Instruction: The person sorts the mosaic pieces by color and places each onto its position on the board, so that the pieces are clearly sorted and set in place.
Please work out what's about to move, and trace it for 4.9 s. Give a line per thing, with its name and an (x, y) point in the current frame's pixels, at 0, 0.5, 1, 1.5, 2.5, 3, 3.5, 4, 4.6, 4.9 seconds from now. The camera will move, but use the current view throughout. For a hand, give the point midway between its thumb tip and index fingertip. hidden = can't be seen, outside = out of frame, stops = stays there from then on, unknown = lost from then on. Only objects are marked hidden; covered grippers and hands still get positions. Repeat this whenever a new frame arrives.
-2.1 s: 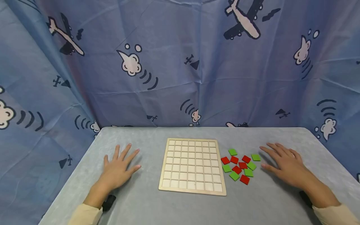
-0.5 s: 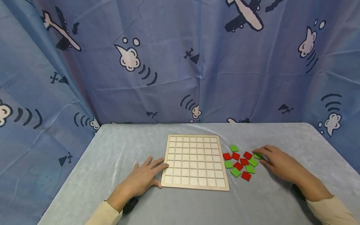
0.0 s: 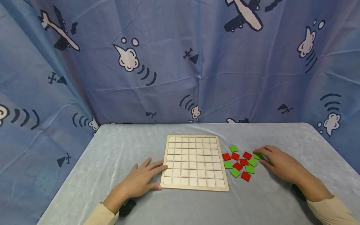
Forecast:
green square mosaic tile: (258, 156) (259, 156) (259, 156) (252, 154) (224, 150) (208, 147) (195, 146) (185, 146) (177, 147) (172, 149)
right hand: (261, 159) (262, 159) (263, 158) (256, 155) (228, 151) (212, 149) (200, 148) (190, 147) (182, 147) (177, 149)

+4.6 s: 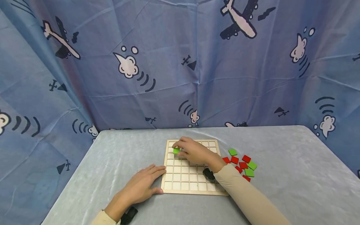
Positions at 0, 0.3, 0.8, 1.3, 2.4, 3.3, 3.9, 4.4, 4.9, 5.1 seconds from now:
green square mosaic tile: (176, 151) (172, 153) (171, 154) stops
right hand: (181, 151) (177, 153) (176, 154) (174, 155) (176, 155) (193, 151) (235, 157) (256, 169) stops

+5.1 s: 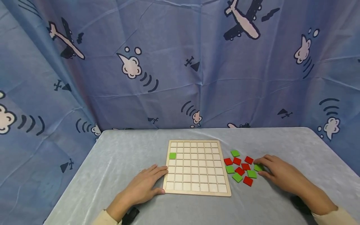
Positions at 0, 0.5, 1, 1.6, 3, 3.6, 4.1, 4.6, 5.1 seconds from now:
green square mosaic tile: (258, 167) (258, 168) (259, 168) (258, 168) (257, 163) (255, 163) (248, 162) (238, 161) (232, 160)
right hand: (261, 171) (261, 171) (262, 171) (261, 171) (260, 164) (258, 164) (252, 162) (243, 162) (236, 161)

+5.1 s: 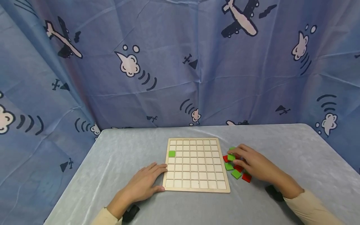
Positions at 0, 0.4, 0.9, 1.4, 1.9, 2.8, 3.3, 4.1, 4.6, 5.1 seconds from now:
green square mosaic tile: (231, 157) (225, 156) (218, 157) (211, 152) (199, 148) (189, 153) (184, 151) (180, 147) (179, 151) (179, 154)
right hand: (235, 158) (230, 157) (223, 158) (215, 152) (204, 149) (194, 153) (189, 151) (184, 146) (184, 151) (184, 154)

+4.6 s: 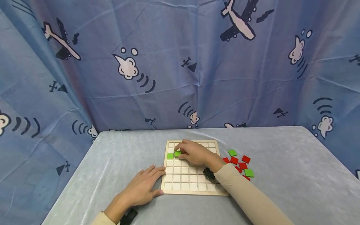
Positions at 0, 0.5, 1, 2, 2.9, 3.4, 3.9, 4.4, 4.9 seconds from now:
right hand: (182, 154) (182, 156) (183, 156) (182, 156) (218, 164) (246, 170) (251, 176) (252, 176) (255, 177)

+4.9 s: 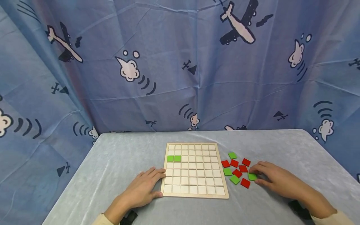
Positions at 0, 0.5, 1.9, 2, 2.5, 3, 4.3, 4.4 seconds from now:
green square mosaic tile: (253, 177) (253, 177) (255, 177) (255, 177) (255, 176) (255, 175) (240, 170) (238, 170)
right hand: (256, 180) (256, 179) (257, 180) (257, 180) (257, 179) (257, 178) (243, 171) (242, 171)

